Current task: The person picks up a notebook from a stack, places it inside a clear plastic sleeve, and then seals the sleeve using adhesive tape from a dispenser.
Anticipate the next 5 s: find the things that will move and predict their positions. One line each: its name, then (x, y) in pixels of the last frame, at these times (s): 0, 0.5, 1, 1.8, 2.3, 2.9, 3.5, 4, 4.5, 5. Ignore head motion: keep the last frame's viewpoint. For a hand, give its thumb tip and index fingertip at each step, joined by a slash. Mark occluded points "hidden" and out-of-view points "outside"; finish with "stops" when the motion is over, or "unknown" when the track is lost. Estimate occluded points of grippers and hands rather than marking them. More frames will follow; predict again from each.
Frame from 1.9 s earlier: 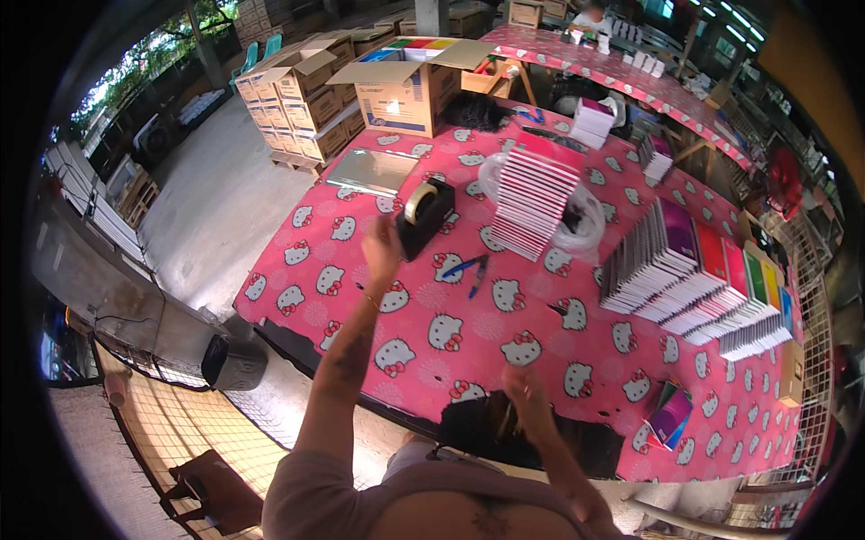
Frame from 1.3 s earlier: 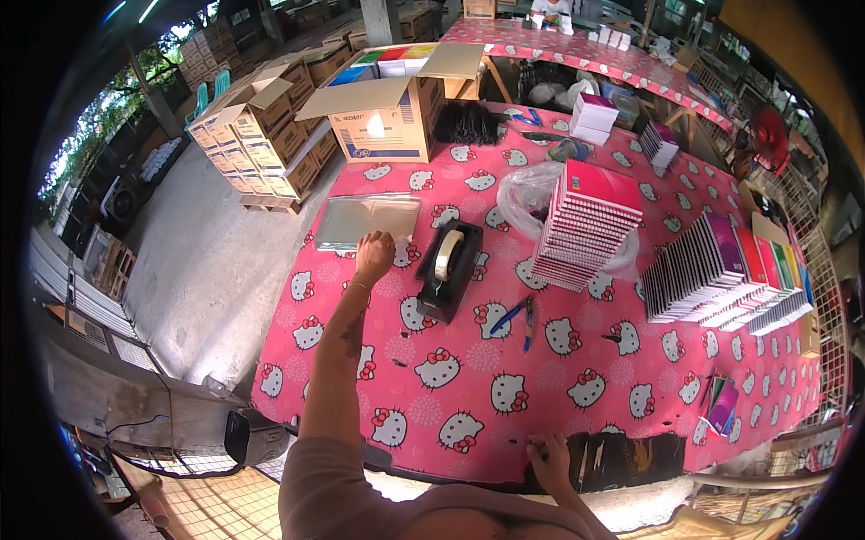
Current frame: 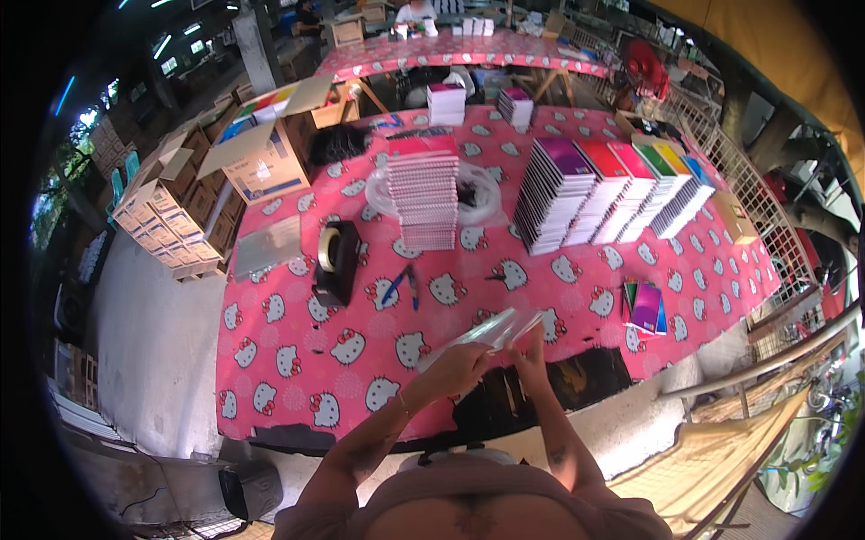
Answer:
bunch of clear plastic sheets: (482, 337) (431, 365) (463, 306) (491, 359) (475, 337) (457, 344) (468, 319) (472, 327) stops
left hand: (485, 351)/(485, 348) (472, 338)/(464, 343) (451, 314)/(447, 314) (479, 342)/(479, 347) (426, 283)/(425, 281) (426, 245)/(435, 228) (461, 365)/(470, 346) (472, 413)/(476, 397) (352, 291)/(324, 279) (219, 340)/(189, 331)
right hand: (503, 340)/(517, 315) (475, 335)/(473, 326) (506, 309)/(518, 291) (517, 347)/(507, 347) (514, 385)/(515, 377) (452, 390)/(468, 359) (513, 332)/(512, 323) (471, 319)/(481, 291) (464, 329)/(464, 308) (461, 343)/(460, 319)

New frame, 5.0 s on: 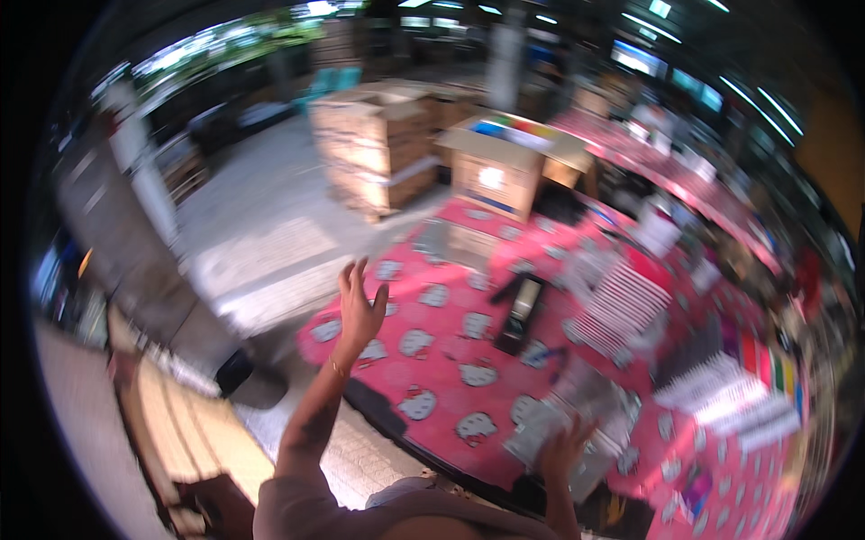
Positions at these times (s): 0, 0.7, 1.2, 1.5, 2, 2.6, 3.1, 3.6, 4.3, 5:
bundle of small spiral notebooks: (695, 489) (695, 489) (695, 489) (695, 489) (695, 489) (695, 489) (695, 489) (684, 485) (677, 469) (669, 480)
right hand: (559, 433)/(575, 415) (469, 380)/(490, 365) (511, 381)/(533, 375) (526, 391)/(549, 387) (548, 426)/(571, 424) (651, 477)/(671, 475) (702, 494)/(708, 501) (693, 474)/(686, 478) (687, 485)/(699, 457) (640, 486)/(665, 464)

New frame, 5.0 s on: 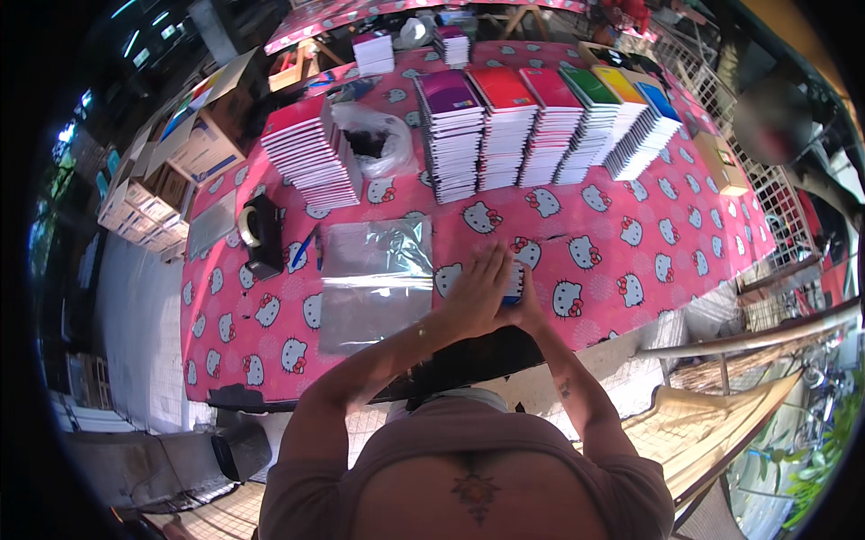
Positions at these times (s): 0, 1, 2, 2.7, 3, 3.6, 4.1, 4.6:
single clear plastic wrapping sheet: hidden (384, 316) (375, 326) (375, 306) stops
bundle of small spiral notebooks: (508, 283) (366, 305) (377, 305) stops
left hand: (520, 310)/(509, 243) (343, 289)/(345, 303) (329, 348)/(330, 340) (359, 260)/(357, 255) (368, 263)/(369, 253) (360, 316)/(362, 304) (361, 328)/(363, 307) (257, 266)/(247, 260)
right hand: (489, 303)/(509, 261) (412, 343)/(411, 289) (413, 334)/(414, 329) (355, 348)/(355, 318) (354, 346)/(351, 318) (362, 349)/(357, 323) (372, 331)/(372, 301) (385, 332)/(381, 314)

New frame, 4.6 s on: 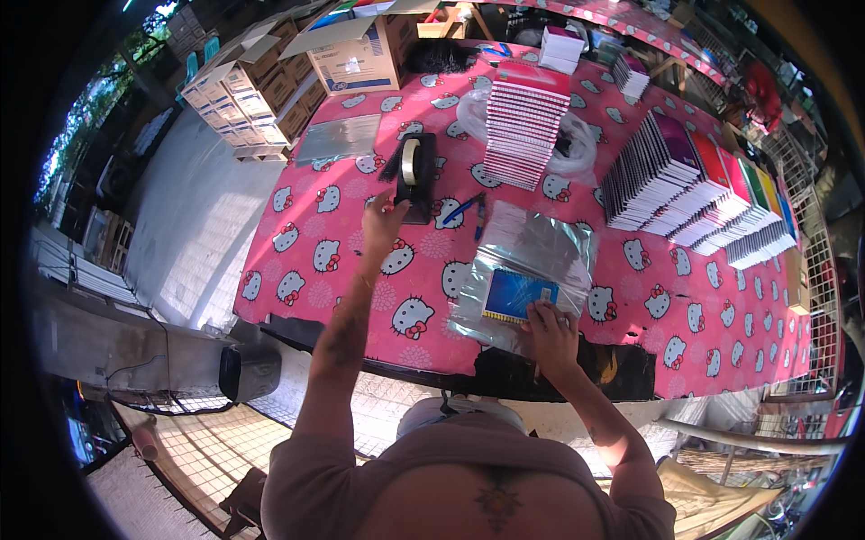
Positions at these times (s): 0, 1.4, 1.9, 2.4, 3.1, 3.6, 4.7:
single clear plastic wrapping sheet: (518, 298) (522, 297) (536, 298) (523, 303) (514, 308) (535, 300) (529, 309)
left hand: (403, 205)/(392, 194) (533, 329)/(534, 310) (476, 287)/(466, 253) (401, 207)/(402, 209) (502, 293)/(514, 280) (533, 295)/(540, 289) (517, 321)/(532, 298)
right hand: (526, 327)/(532, 309) (532, 271)/(530, 266) (571, 305)/(571, 278) (525, 316)/(527, 286) (511, 316)/(518, 289) (535, 339)/(530, 313) (540, 320)/(536, 291)

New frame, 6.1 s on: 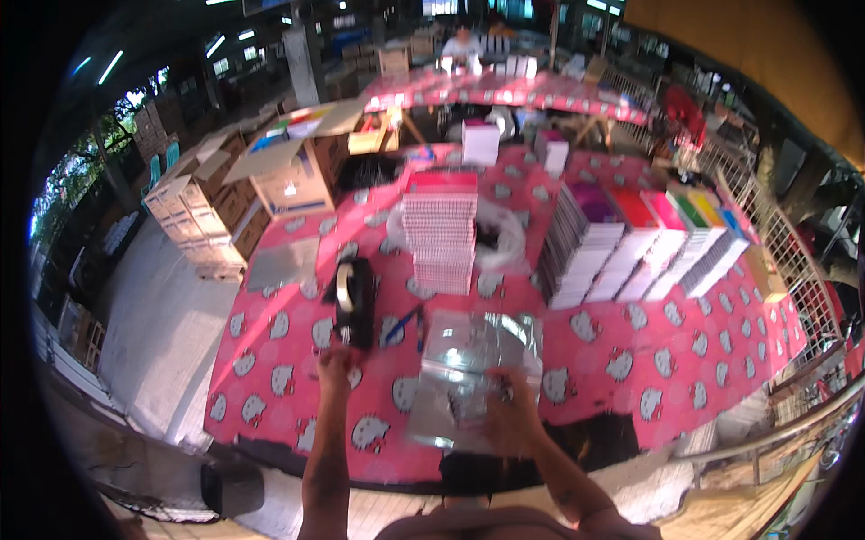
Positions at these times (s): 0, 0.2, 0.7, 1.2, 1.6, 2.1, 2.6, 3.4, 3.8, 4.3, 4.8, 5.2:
single clear plastic wrapping sheet: (477, 402) (489, 402) (479, 401) (483, 407) (481, 405) (474, 415) (462, 425) (481, 423) (485, 422) (484, 418) (479, 416) (483, 407)
bundle of small spiral notebooks: (477, 402) (489, 403) (479, 402) (483, 407) (481, 406) (474, 415) (466, 427) (481, 426) (484, 425) (483, 421) (479, 417) (483, 407)
left hand: (342, 342)/(343, 345) (391, 350)/(389, 349) (473, 376)/(476, 375) (498, 413)/(487, 376) (460, 429)/(430, 383) (340, 317)/(337, 316) (346, 337)/(347, 332) (469, 400)/(475, 396) (495, 384)/(485, 338) (466, 410)/(480, 387) (477, 408)/(475, 392) (475, 401)/(472, 387)
right hand: (495, 394)/(495, 374) (501, 396)/(508, 372) (487, 393)/(496, 369) (489, 433)/(470, 428) (495, 421)/(505, 392) (491, 393)/(495, 368) (457, 421)/(463, 402) (497, 444)/(504, 407) (496, 435)/(494, 406) (493, 424)/(492, 395) (489, 419)/(491, 407) (490, 406)/(494, 376)

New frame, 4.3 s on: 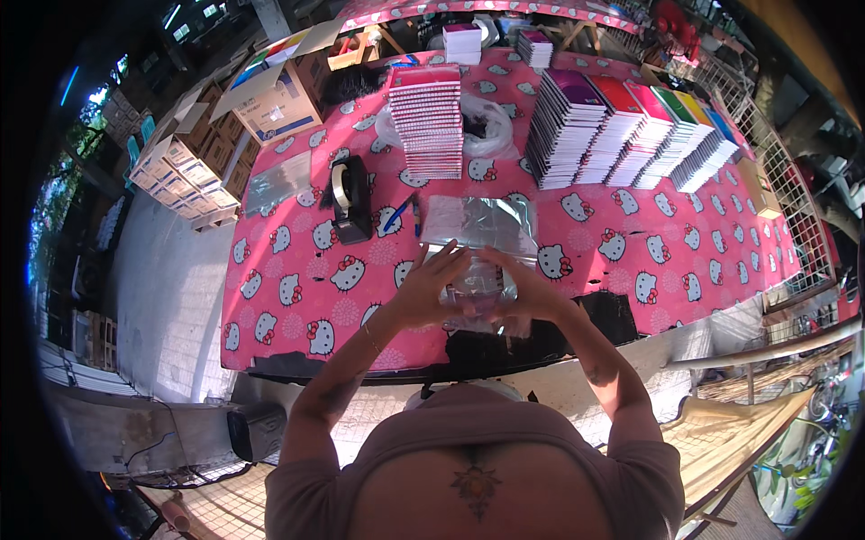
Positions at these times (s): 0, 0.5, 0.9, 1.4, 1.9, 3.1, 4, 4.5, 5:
bunch of clear plastic sheets: (477, 251) (477, 251) (477, 251) (477, 251) (477, 251) (477, 251) (482, 267) (480, 271) (473, 280)
single clear plastic wrapping sheet: (477, 289) (472, 284) (475, 277) (473, 276) (478, 275) (405, 294) (254, 230) stops
bundle of small spiral notebooks: (477, 292) (472, 285) (475, 277) (473, 276) (478, 275) (406, 296) (254, 230) stops
left hand: (460, 287)/(471, 262) (469, 279)/(466, 264) (468, 277)/(463, 264) (341, 224)/(332, 223) (335, 234)/(332, 237) (415, 308)/(395, 286) (396, 247)/(383, 224) (496, 319)/(492, 293) (486, 353)/(488, 340)
right hand: (487, 298)/(483, 268) (483, 293)/(484, 281) (482, 281)/(484, 249) (484, 277)/(489, 254) (491, 276)/(495, 254) (496, 255)/(473, 237) (538, 287)/(550, 272) (491, 219)/(495, 197) (468, 218)/(473, 212)

